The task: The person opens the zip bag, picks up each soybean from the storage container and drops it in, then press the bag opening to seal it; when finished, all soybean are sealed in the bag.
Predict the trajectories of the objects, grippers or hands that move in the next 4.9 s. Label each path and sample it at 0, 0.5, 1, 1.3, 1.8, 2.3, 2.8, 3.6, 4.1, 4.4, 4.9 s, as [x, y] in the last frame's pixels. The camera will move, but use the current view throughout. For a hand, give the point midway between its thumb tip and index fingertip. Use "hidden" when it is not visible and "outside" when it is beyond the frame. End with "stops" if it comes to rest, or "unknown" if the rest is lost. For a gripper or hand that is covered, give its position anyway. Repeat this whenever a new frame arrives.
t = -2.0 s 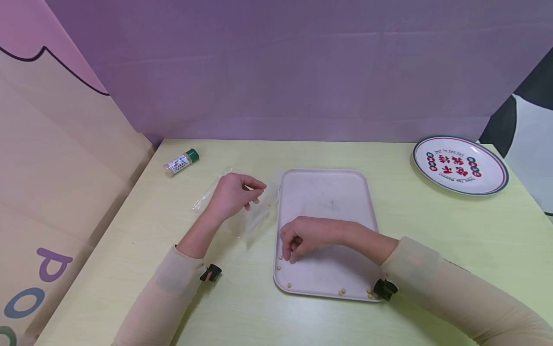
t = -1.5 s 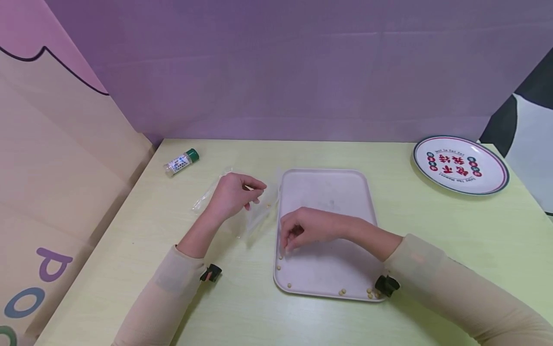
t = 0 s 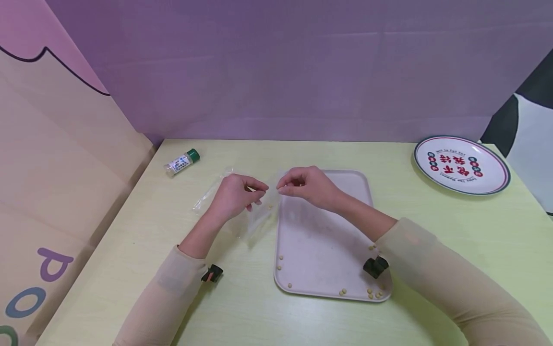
yellow soybean: [281, 258] [281, 258] [281, 258] [281, 258] [281, 258] [281, 258] [281, 258] [282, 257] [281, 255] [280, 244] [280, 227]
right hand: [290, 189] [287, 192] [289, 191] [292, 197] [291, 231] [291, 247] [291, 251] [293, 256] [293, 252] [292, 241] [292, 225]

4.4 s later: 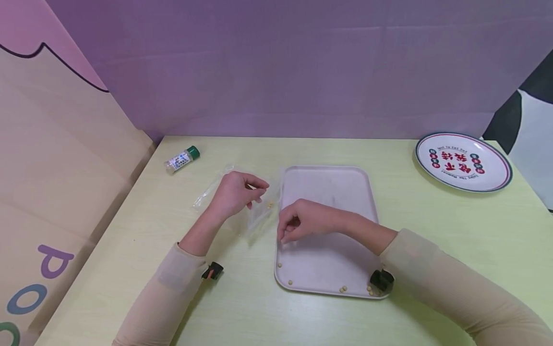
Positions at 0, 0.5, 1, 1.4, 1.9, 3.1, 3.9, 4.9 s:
yellow soybean: [281, 241] [280, 225] [279, 207] [278, 196] [275, 192] hidden hidden hidden
right hand: [292, 239] [292, 222] [291, 207] [290, 195] [288, 192] [293, 218] [289, 258] [292, 262]

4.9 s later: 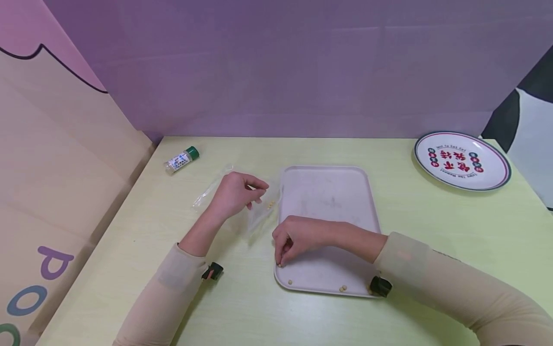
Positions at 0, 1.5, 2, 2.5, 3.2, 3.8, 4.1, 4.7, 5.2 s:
yellow soybean: [279, 264] [278, 263] [275, 244] [274, 203] [277, 192] hidden hidden hidden hidden
right hand: [291, 261] [293, 260] [288, 242] [287, 204] [289, 192] [291, 191] [295, 195] [294, 237] [293, 263]

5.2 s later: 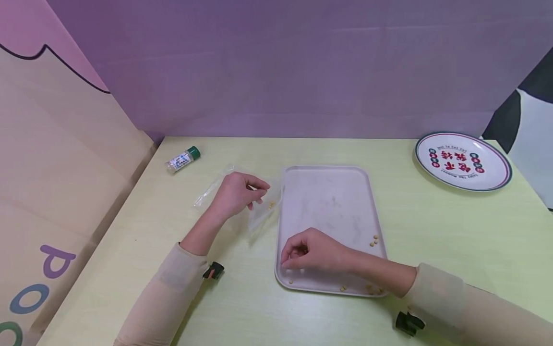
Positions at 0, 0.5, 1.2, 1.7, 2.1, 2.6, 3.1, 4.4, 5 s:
yellow soybean: [290, 282] [290, 282] [290, 282] [291, 282] [288, 277] [287, 248] [286, 210] [278, 189] hidden
right hand: [294, 263] [298, 269] [301, 278] [301, 280] [299, 273] [300, 247] [297, 211] [290, 190] [303, 188]

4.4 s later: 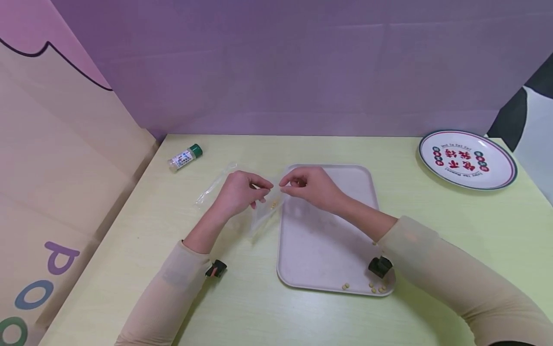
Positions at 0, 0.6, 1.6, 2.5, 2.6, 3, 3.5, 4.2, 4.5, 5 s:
yellow soybean: [379, 235] [379, 235] [379, 235] [379, 235] [379, 235] [378, 235] [378, 234] [375, 233] [372, 223] [355, 214]
right hand: [292, 188] [306, 186] [348, 199] [377, 218] [379, 220] [383, 231] [384, 234] [383, 233] [380, 225] [364, 215]

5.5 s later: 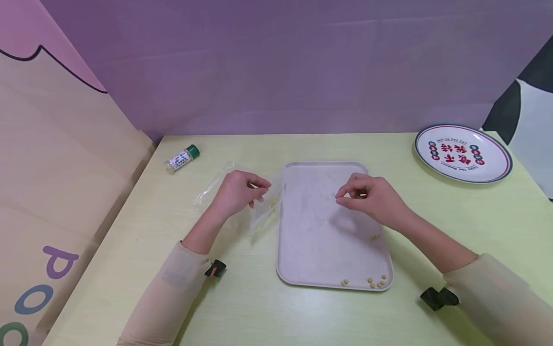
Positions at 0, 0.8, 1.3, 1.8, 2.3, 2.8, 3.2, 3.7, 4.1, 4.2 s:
yellow soybean: [336, 199] [300, 188] [285, 189] [275, 190] [272, 193] hidden hidden hidden hidden hidden
right hand: [345, 199] [310, 190] [296, 190] [286, 191] [283, 194] [293, 191] [318, 194] [344, 200] [361, 206] [364, 208]

